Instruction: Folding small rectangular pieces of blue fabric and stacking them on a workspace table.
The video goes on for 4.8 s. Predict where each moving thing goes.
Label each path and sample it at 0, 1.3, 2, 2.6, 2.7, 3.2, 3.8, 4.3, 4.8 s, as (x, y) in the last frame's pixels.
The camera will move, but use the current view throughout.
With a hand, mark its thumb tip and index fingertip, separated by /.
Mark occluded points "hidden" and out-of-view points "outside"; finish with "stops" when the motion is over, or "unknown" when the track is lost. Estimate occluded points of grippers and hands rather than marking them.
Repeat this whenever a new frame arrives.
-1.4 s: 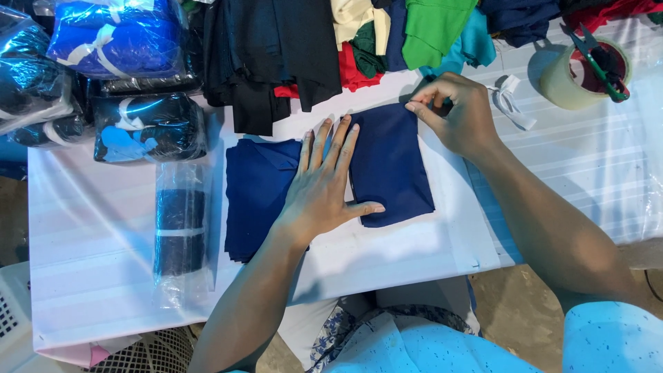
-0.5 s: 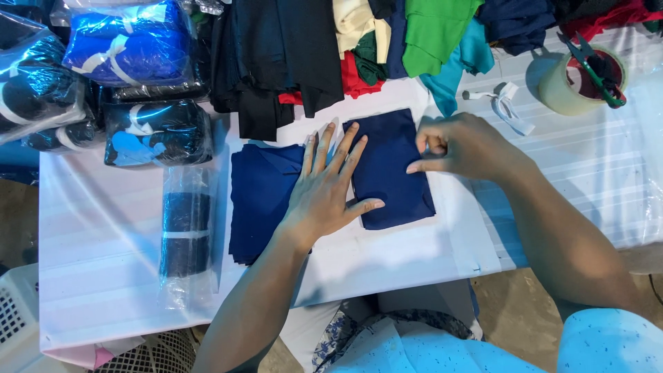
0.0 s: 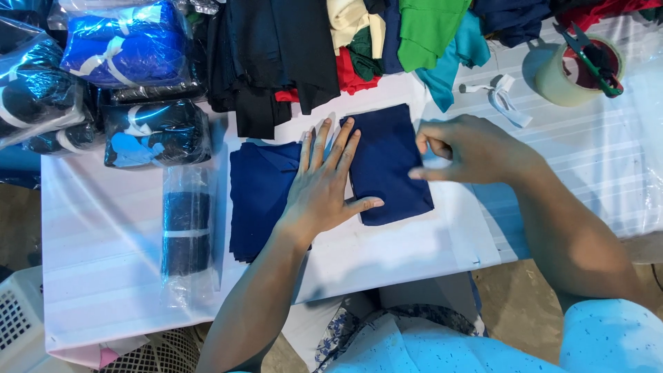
navy blue fabric piece: (264, 199) (264, 199) (264, 199) (264, 199) (264, 199) (267, 209) (320, 206) (368, 207) (364, 174)
left hand: (384, 200)/(361, 130) (381, 187)/(353, 123) (384, 203)/(364, 133) (329, 152)/(339, 128) (294, 143)/(304, 133) (274, 166)/(275, 164) (355, 176)/(356, 171) (362, 188)/(369, 160) (351, 138)/(364, 134)
right hand: (420, 178)/(429, 156) (388, 159)/(384, 125) (378, 193)/(364, 136) (379, 187)/(368, 127) (379, 187)/(367, 128) (378, 176)/(365, 125) (372, 209)/(362, 149) (385, 182)/(378, 183) (399, 165)/(390, 164)

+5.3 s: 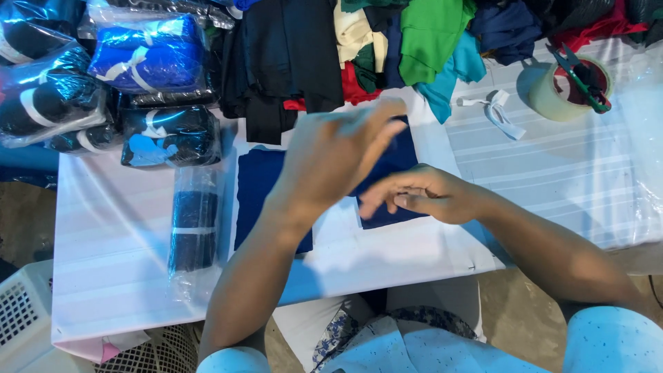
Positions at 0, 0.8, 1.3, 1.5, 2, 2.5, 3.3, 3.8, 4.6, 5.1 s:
left hand: (400, 132)/(394, 114) (404, 195)/(434, 191) (401, 208)/(422, 197) (403, 205)/(418, 193) (357, 155)/(357, 141) (368, 165)/(361, 134) (380, 186)/(360, 131) (377, 216)/(359, 136) (385, 204)/(371, 138) (381, 192)/(370, 139)
right hand: (393, 201)/(364, 206) (394, 163)/(376, 148) (390, 159)/(370, 130) (388, 153)/(367, 122) (415, 126)/(385, 105) (414, 118)/(406, 105) (415, 125)/(408, 112) (409, 133)/(403, 115) (389, 173)/(387, 164) (393, 164)/(397, 165)

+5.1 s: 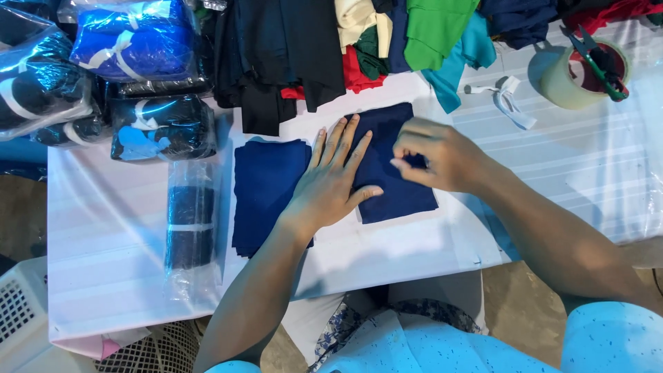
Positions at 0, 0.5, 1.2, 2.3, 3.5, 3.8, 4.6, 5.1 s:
navy blue fabric piece: (269, 196) (269, 196) (274, 196) (386, 192) (380, 71) (386, 105) (387, 164) (387, 163)
left hand: (384, 187)/(373, 131) (388, 211)/(373, 131) (281, 245)/(281, 232) (412, 162)/(426, 135) (356, 49)/(360, 51) (364, 103)/(363, 102) (372, 205)/(374, 205) (370, 181)/(377, 178)
right hand: (397, 158)/(401, 159) (392, 170)/(394, 161) (392, 161)/(391, 156) (399, 168)/(403, 158) (407, 45)/(402, 50) (412, 93)/(408, 99) (410, 184)/(404, 185) (407, 195)/(394, 178)

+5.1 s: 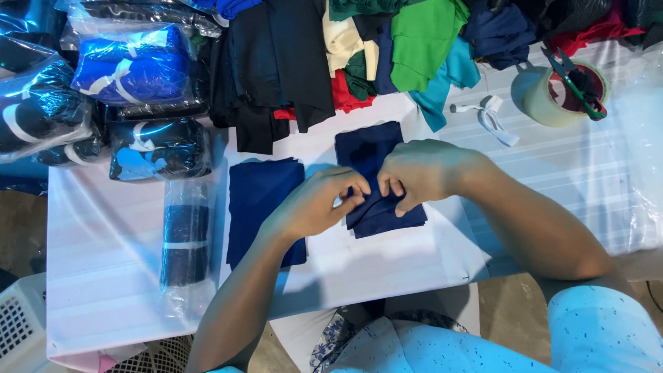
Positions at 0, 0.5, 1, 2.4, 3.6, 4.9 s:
left hand: (360, 199)/(367, 196) (357, 180)/(366, 172) (364, 209)/(369, 172) (353, 230)/(353, 218) (353, 219)/(358, 214) (368, 219)/(369, 220)
right hand: (396, 212)/(384, 195) (413, 208)/(408, 209) (396, 135)/(395, 127) (409, 220)/(405, 207) (411, 210)/(416, 215) (412, 201)/(417, 204)

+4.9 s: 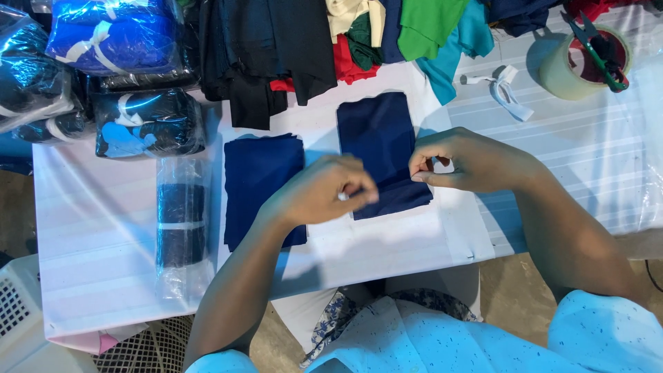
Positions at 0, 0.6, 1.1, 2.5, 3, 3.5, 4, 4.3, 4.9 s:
navy blue fabric piece: (259, 184) (259, 184) (259, 184) (259, 184) (259, 184) (259, 184) (258, 201) (262, 198) (260, 211)
left hand: (372, 199)/(373, 201) (363, 158)/(362, 123) (379, 190)/(360, 119) (383, 212)/(366, 125) (378, 224)/(365, 124) (298, 253)/(290, 225) (278, 226)/(283, 223) (270, 225)/(278, 215) (255, 196)/(270, 186)
right hand: (418, 180)/(424, 183) (429, 199)/(431, 199) (400, 159)/(398, 137) (380, 214)/(369, 133) (382, 219)/(367, 135) (381, 200)/(364, 132) (379, 194)/(360, 144) (378, 197)/(359, 158) (380, 202)/(358, 167)

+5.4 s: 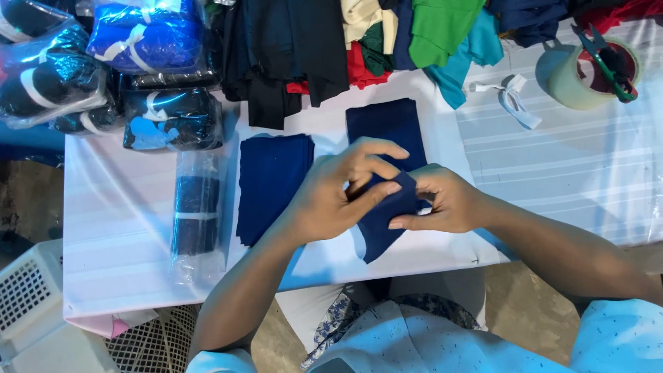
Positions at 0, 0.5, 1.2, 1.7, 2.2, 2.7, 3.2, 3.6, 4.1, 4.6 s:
navy blue fabric piece: (385, 216) (415, 215) (389, 170) (424, 208) (416, 196) (387, 196) (410, 223) (396, 171) (392, 160) (387, 158)
left hand: (393, 184)/(401, 154) (435, 289)/(438, 273) (348, 178)/(348, 159) (408, 196)/(410, 160) (405, 195)/(395, 147) (359, 178)/(366, 176) (375, 204)/(391, 186) (365, 134)/(365, 135) (358, 118)/(362, 114) (347, 115)/(349, 95)
right hand: (392, 226)/(390, 214) (405, 170)/(397, 173) (417, 148)/(418, 164) (411, 194)/(383, 186) (410, 181)/(397, 173) (405, 182)/(404, 175) (412, 184)/(410, 186) (410, 130)/(399, 127) (409, 115)/(401, 113) (407, 108)/(402, 105)

